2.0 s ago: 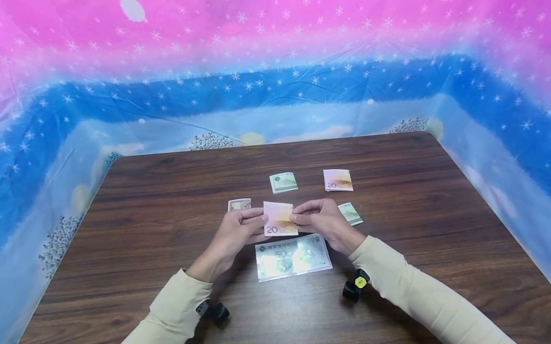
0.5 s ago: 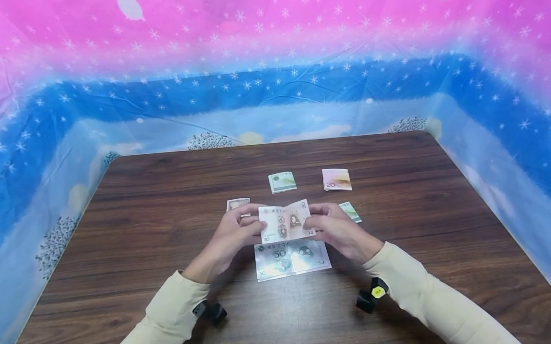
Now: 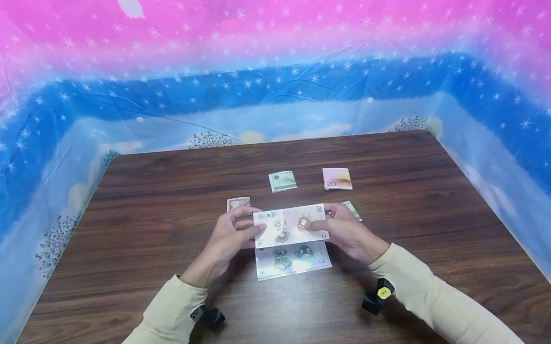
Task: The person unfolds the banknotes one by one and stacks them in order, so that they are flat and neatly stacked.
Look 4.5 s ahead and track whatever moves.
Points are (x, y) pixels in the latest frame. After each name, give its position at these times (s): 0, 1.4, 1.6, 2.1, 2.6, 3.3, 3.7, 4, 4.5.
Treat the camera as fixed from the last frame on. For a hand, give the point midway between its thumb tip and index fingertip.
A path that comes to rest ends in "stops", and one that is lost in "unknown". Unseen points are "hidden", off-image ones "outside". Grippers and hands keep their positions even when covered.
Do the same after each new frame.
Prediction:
pink 20 banknote: (291, 226) (291, 252) stops
left hand: (259, 218) (261, 245) (261, 246) (262, 237) (257, 228) (256, 226) (256, 226) (256, 225) (259, 219)
right hand: (299, 219) (303, 240) (304, 240) (308, 223) (328, 182) (335, 175) (336, 175) (339, 171) (333, 173)

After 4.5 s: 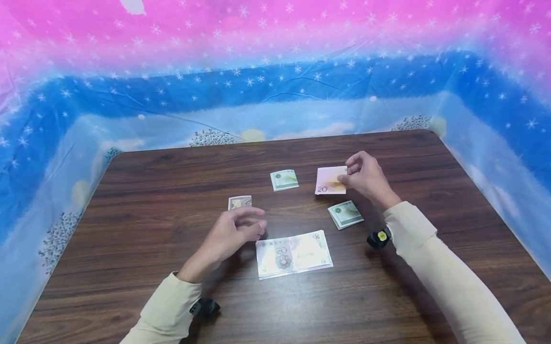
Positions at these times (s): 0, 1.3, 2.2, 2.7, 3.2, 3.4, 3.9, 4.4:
pink 20 banknote: (331, 181) (287, 213) (287, 215) (293, 217) (291, 231) (293, 241) (293, 253) (294, 253)
left hand: (261, 218) (276, 208) (273, 207) (265, 212) (262, 225) (264, 236) (264, 244) (265, 244)
right hand: (335, 173) (285, 208) (290, 211) (300, 211) (303, 219) (304, 228) (302, 237) (304, 232)

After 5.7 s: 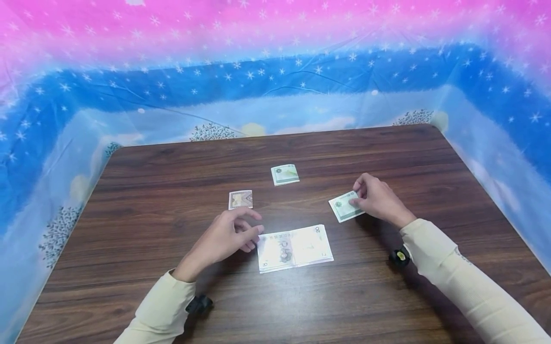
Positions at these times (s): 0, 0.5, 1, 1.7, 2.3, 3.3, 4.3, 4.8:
green 2 banknote: (346, 206) (332, 197) (299, 213) (286, 212) (286, 214) (290, 224) (292, 247) (292, 247)
left hand: (258, 223) (268, 216) (276, 212) (276, 206) (275, 207) (264, 221) (265, 241) (262, 223)
right hand: (345, 195) (333, 188) (303, 202) (283, 209) (284, 212) (300, 214) (303, 234) (298, 201)

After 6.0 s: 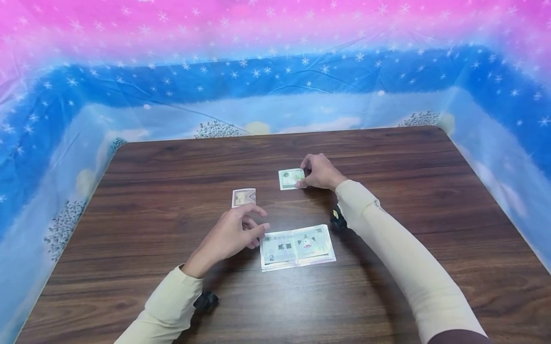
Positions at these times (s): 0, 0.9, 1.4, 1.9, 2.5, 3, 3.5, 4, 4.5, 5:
green 2 banknote: (292, 179) (282, 200) (282, 207) (282, 206) (287, 213) (292, 218) (295, 239) (294, 246) stops
left hand: (264, 220) (263, 200) (269, 204) (276, 205) (271, 206) (267, 211) (272, 233) (269, 240) (262, 218) (252, 213)
right hand: (294, 176) (288, 190) (287, 199) (275, 207) (291, 206) (297, 209) (304, 226) (303, 235) (304, 225) (294, 202)

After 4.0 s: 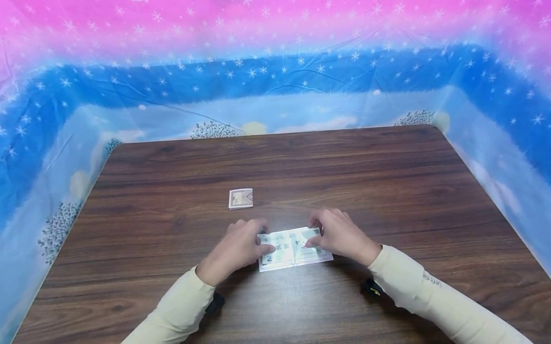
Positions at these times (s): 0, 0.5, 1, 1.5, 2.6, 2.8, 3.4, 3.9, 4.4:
small brown banknote: (240, 198) (240, 198) (247, 198) (278, 202) (283, 204) (283, 204) (282, 211) (288, 217) (290, 229)
left hand: (267, 240) (259, 218) (249, 213) (275, 219) (270, 201) (271, 201) (276, 207) (267, 212) (270, 225)
right hand: (300, 234) (301, 224) (291, 201) (287, 196) (288, 199) (284, 200) (276, 211) (294, 211) (302, 220)

